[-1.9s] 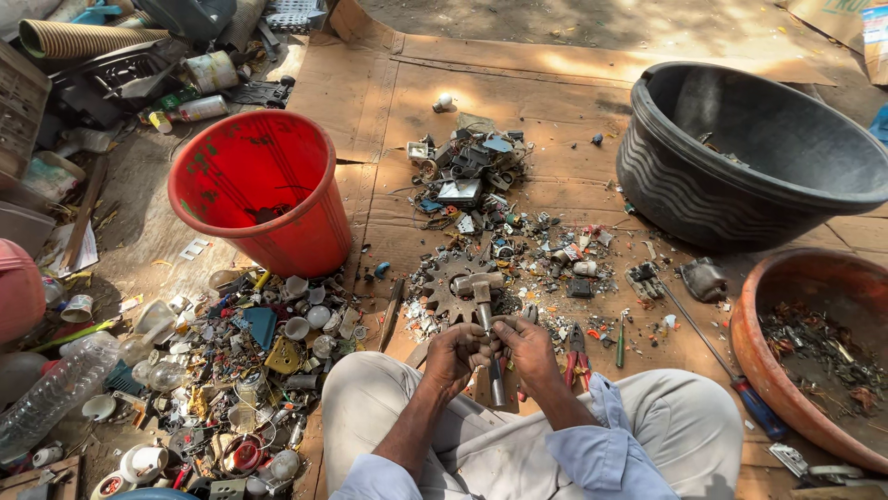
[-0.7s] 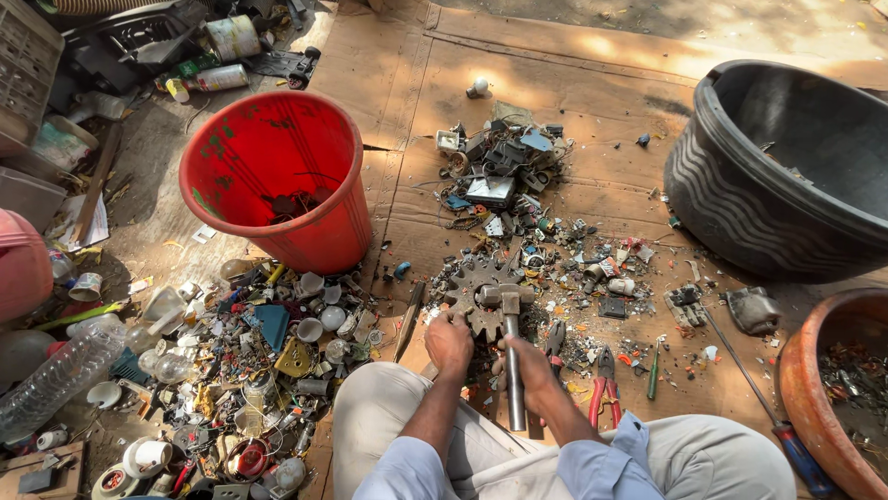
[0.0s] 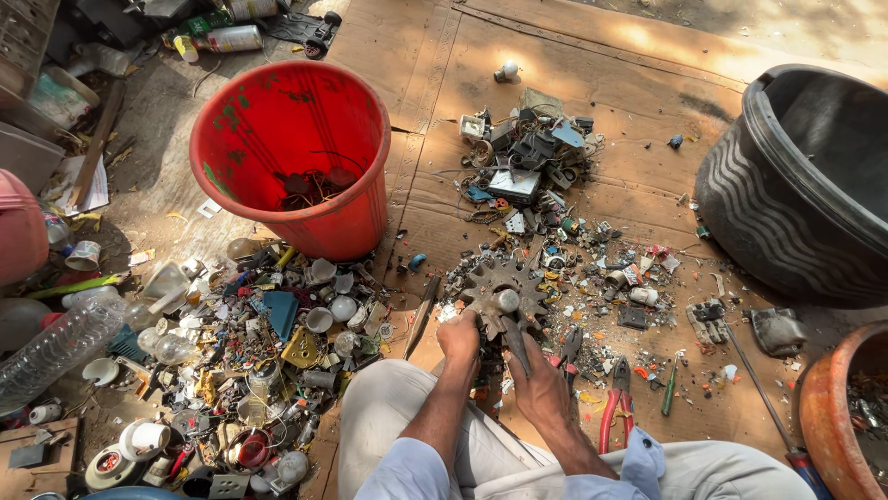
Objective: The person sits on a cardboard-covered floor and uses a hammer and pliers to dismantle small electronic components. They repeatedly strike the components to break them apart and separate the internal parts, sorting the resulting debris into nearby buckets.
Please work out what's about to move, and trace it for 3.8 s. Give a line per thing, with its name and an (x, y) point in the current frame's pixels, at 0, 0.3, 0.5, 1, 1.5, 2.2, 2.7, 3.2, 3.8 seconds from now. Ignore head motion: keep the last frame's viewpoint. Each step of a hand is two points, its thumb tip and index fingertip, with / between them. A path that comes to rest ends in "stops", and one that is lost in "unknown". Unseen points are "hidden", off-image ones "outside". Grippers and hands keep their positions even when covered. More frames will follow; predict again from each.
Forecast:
steel hammer: (518, 343) (529, 336) (518, 337) (524, 325) (526, 331) (510, 338) (517, 341) (530, 335) (533, 343)
left hand: (473, 313)/(477, 326) (474, 312)/(477, 326) (470, 311)/(477, 322) (473, 313)/(477, 324) (473, 314)/(477, 323) (472, 314)/(475, 324) (471, 315)/(476, 323) (474, 315)/(475, 317) (480, 330)/(482, 315)

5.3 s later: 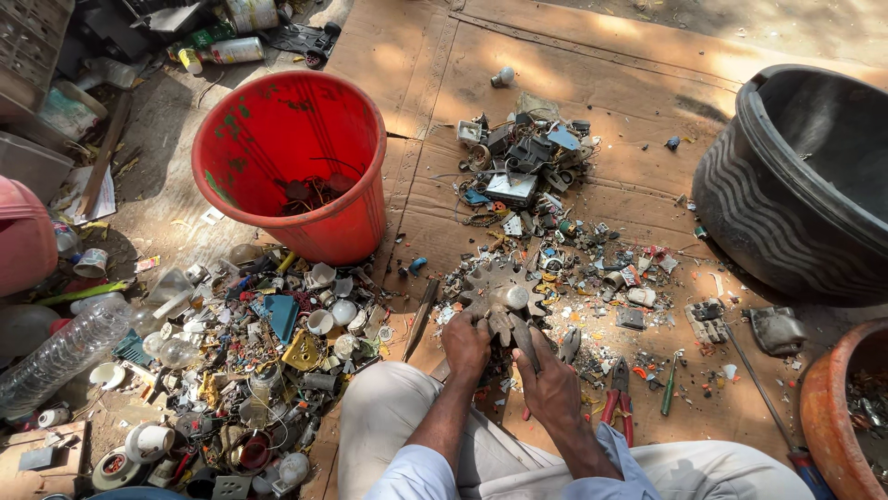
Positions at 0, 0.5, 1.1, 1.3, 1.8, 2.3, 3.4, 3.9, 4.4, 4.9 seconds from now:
small dark electrical component: (476, 318) (474, 318) (472, 321) (474, 323) (506, 363) (493, 356) (488, 355) (505, 399) (509, 409) (515, 395)
left hand: (482, 320)/(478, 316) (481, 320)/(479, 315) (479, 319)/(475, 316) (481, 321)/(481, 320) (502, 362)/(508, 362) (459, 340)/(476, 350) (472, 347)/(486, 330) (490, 375)/(508, 361) (491, 389)/(501, 381) (490, 369)/(492, 370)
right hand: (516, 352)/(531, 327) (520, 347)/(528, 330) (520, 344)/(534, 349) (525, 342)/(546, 329) (516, 357)/(508, 347) (512, 350)/(501, 342) (499, 361)/(489, 350) (516, 403)/(516, 396) (520, 405)/(512, 406) (550, 381)/(529, 378)

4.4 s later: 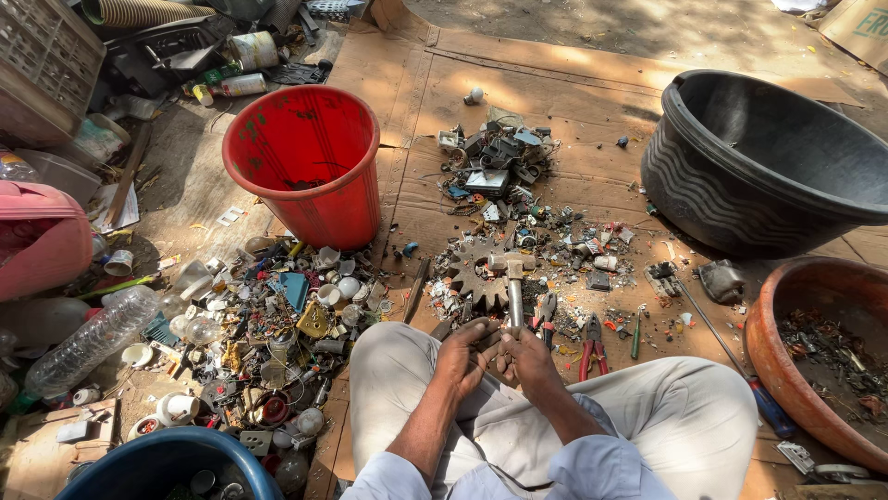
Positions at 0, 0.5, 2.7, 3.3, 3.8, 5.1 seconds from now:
right hand: (504, 336)/(498, 339) (528, 316)/(510, 316) outside (566, 254)/(565, 248) (551, 232)/(540, 223) (546, 242)/(554, 222)

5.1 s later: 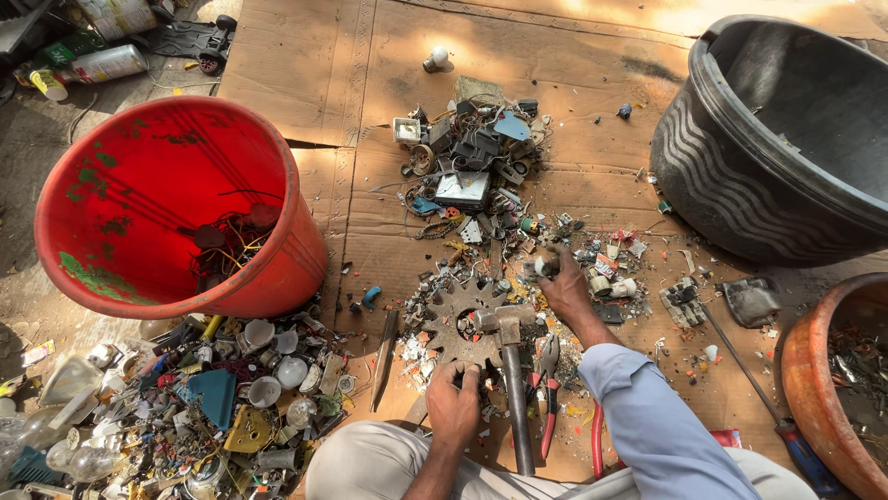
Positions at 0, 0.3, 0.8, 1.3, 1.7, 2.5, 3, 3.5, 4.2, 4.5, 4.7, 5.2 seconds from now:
white ceramic terminal block: (542, 267) (552, 271) (505, 351) (391, 377) (410, 375) (411, 357) (411, 347) (412, 347) (412, 347) (411, 347) hidden hidden
thin metal wire piece: hidden hidden hidden hidden hidden hidden hidden hidden hidden (576, 252) (609, 240) (581, 294)
left hand: (472, 370)/(472, 371) (471, 369)/(471, 370) (451, 352)/(484, 352) (343, 376)/(394, 347) (343, 372)/(403, 340) (393, 345)/(436, 342) (419, 337)/(446, 344) (419, 336)/(446, 342) (427, 338)/(450, 347) (427, 337)/(450, 345) (426, 335)/(449, 344) (424, 339)/(446, 350)
right hand: (542, 278)/(551, 251) (558, 271)/(568, 251) (531, 360)/(530, 340) (551, 356)/(557, 333) (527, 353)/(532, 332) (547, 306)/(546, 300) (514, 262)/(523, 275) (579, 279)/(576, 275) (532, 248)/(524, 247) (579, 261)/(579, 251) (607, 250)/(606, 243) (596, 321)/(590, 313)

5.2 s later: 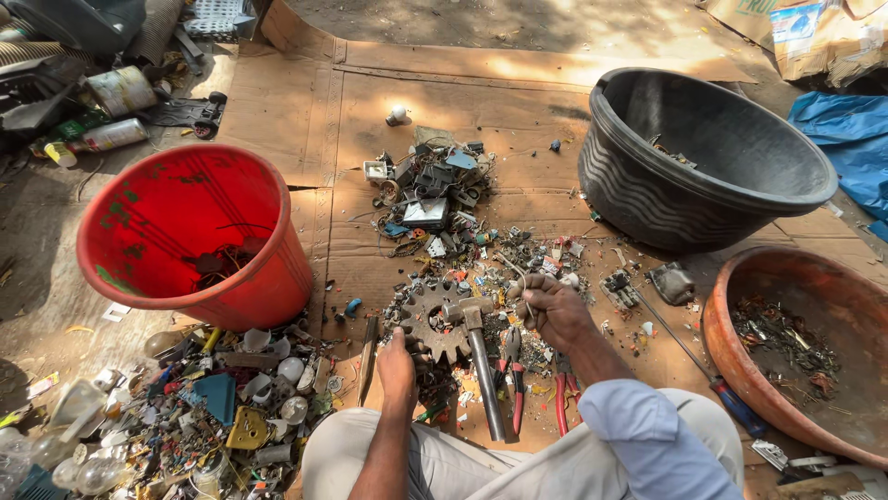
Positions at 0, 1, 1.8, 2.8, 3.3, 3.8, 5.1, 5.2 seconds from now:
steel hammer: (480, 357) (479, 363) (472, 350) (456, 362) (465, 355) (475, 354) (470, 352) (474, 359)
left hand: (395, 330)/(415, 340) (397, 370)/(393, 370) (401, 371)/(391, 368) (398, 374)/(387, 370) (393, 377)/(383, 370) (392, 380)/(383, 372) (413, 371)/(409, 367) (413, 371)/(410, 366)
right hand: (529, 291)/(524, 284) (471, 368)/(473, 372) (468, 373)/(479, 348) (462, 379)/(471, 352) (468, 380)/(476, 361) (473, 378)/(481, 363) (469, 383)/(480, 357) (467, 383)/(479, 356)

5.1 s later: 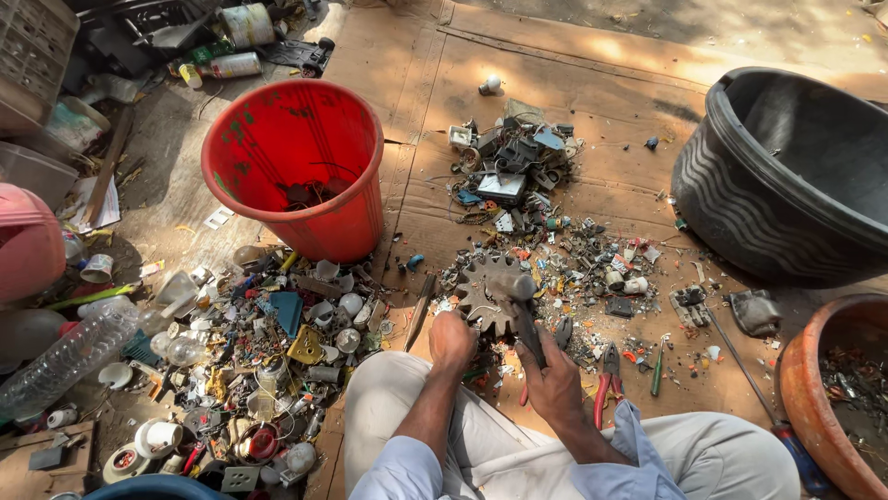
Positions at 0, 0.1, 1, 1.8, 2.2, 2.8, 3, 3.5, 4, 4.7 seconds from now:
steel hammer: (524, 322) (528, 329) (509, 332) (519, 335) (516, 337) (556, 332) (592, 342) (574, 351) (536, 327) (515, 335)
thin metal wire piece: hidden hidden hidden hidden hidden (496, 306) (493, 306) (485, 305) (477, 305) (465, 314)
left hand: (464, 329)/(460, 324) (464, 328)/(461, 323) (460, 326)/(453, 303) (464, 329)/(455, 306) (465, 323)/(456, 306) (476, 308)/(468, 295) (521, 310)/(517, 301) (492, 277)/(488, 273) (449, 284)/(443, 291) (436, 291)/(432, 297)
right hand: (520, 350)/(534, 328) (518, 348)/(534, 326) (510, 346)/(525, 327) (513, 350)/(526, 325) (510, 353)/(524, 329) (550, 341)/(545, 348) (586, 345)/(575, 350) (568, 346)/(559, 350) (528, 352)/(545, 326) (514, 354)/(523, 332)

